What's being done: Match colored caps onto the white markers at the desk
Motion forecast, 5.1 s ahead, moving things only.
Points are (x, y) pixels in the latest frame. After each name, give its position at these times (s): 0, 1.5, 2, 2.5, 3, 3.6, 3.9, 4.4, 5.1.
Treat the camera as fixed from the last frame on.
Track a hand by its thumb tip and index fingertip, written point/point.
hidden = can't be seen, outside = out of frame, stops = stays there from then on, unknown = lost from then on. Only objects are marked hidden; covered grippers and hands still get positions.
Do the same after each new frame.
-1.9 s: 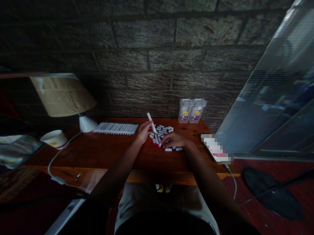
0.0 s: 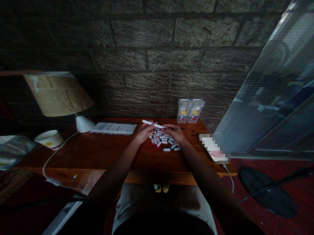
white marker: (153, 124) (158, 131) (161, 127) (160, 128) stops
white marker cap with yellow end: (162, 127) (166, 134) (168, 132) hidden hidden hidden hidden hidden hidden
left hand: (154, 124)/(152, 122) (150, 120)/(157, 124) (149, 119)/(154, 126) (156, 125)/(156, 123) stops
right hand: (163, 130)/(163, 126) (159, 133)/(156, 131) (160, 129)/(158, 129) (160, 130)/(161, 134) (160, 129)/(161, 134) (162, 127)/(162, 131) (161, 128)/(161, 128) (161, 129)/(160, 130) (160, 130)/(160, 134)

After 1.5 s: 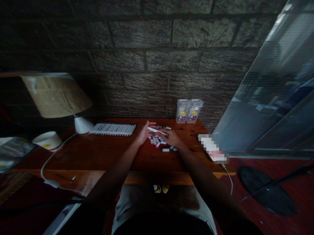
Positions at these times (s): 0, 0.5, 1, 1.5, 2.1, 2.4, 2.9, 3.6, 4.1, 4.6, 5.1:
left hand: (149, 120)/(156, 124) (148, 120)/(153, 126) (155, 125)/(155, 123) (155, 125)/(154, 124) (154, 126)/(153, 123) (153, 125)/(151, 121) (153, 125)/(151, 120) (154, 125)/(155, 121) (153, 123)/(156, 125) (152, 122)/(155, 124) (150, 120)/(154, 123)
right hand: (158, 133)/(155, 132) (159, 130)/(157, 130) (159, 130)/(160, 135) (159, 130)/(160, 134) (161, 127)/(161, 131) (160, 128)/(160, 129) (160, 130)/(159, 130) (159, 130)/(159, 134) (160, 129)/(161, 136) (159, 130)/(160, 133) (161, 126)/(161, 130)

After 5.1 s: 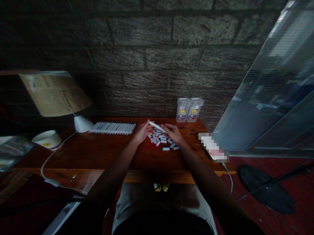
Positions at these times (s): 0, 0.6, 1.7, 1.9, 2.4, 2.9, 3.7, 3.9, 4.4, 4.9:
white marker: (158, 127) (161, 130) (166, 122) (169, 120) (170, 120) (171, 119) (172, 118) (172, 117) (171, 118) (170, 118)
white marker cap with yellow end: (165, 132) (170, 136) hidden hidden hidden hidden hidden hidden hidden hidden
right hand: (162, 125)/(161, 129) (163, 123)/(159, 130) (167, 119)/(161, 124) (169, 118)/(165, 122) (172, 117)/(166, 120) (172, 117)/(168, 122) (172, 117)/(166, 123) (171, 119)/(168, 121) stops

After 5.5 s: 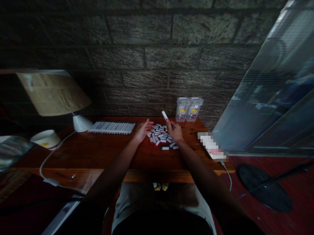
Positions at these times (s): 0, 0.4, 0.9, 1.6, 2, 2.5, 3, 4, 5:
white marker: (166, 118) (169, 118) (157, 125) (154, 123) (154, 123) (152, 123) (151, 121) (155, 126) (158, 125)
left hand: (149, 118)/(152, 123) (149, 118)/(152, 123) (150, 119)/(153, 121) (145, 116)/(149, 118) (144, 116)/(147, 118) (150, 119)/(149, 124) (149, 120)/(149, 119) (155, 125)/(154, 120) (147, 120)/(152, 121)
right hand: (167, 120)/(167, 128) (169, 119)/(168, 127) (160, 126)/(159, 129) (160, 126)/(161, 126) (160, 126)/(161, 125) (160, 125)/(161, 125) (161, 124)/(162, 126) (159, 128)/(157, 130) (160, 126)/(162, 134)

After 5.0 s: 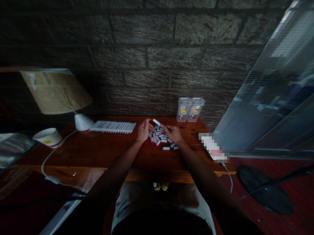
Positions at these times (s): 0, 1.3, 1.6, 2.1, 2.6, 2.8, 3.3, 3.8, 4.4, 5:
white marker: (159, 125) (154, 126) (155, 124) (153, 122) (152, 121) (152, 121) (151, 121) (154, 123) stops
left hand: (148, 120)/(153, 120) (149, 118)/(148, 120) (148, 118)/(147, 120) (152, 120)/(151, 121) (149, 119)/(148, 118) (150, 120)/(150, 118) (148, 119)/(148, 117) (152, 121)/(151, 118) (151, 121)/(148, 117) (150, 120)/(147, 117)
right hand: (162, 126)/(163, 134) (161, 127)/(162, 125) (162, 126)/(163, 124) (163, 125)/(163, 124) (163, 124)/(164, 123) (164, 124)/(164, 123) (165, 122)/(165, 124) (163, 124)/(163, 130) (161, 126)/(160, 129) (160, 127)/(161, 125)

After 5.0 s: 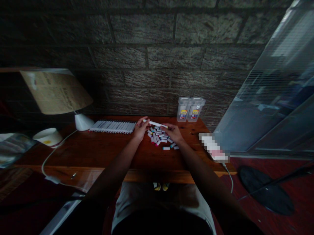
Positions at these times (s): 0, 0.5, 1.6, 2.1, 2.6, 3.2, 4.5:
left hand: (150, 120)/(147, 117) (150, 120)/(148, 117) (156, 125)/(155, 118) (158, 126)/(157, 118) (156, 123)/(155, 120) (156, 122)/(154, 125) (154, 123)/(154, 117)
right hand: (161, 127)/(161, 125) (160, 127)/(161, 125) (162, 126)/(160, 129) (161, 127)/(159, 130) (162, 125)/(163, 132) (160, 127)/(160, 130) unknown

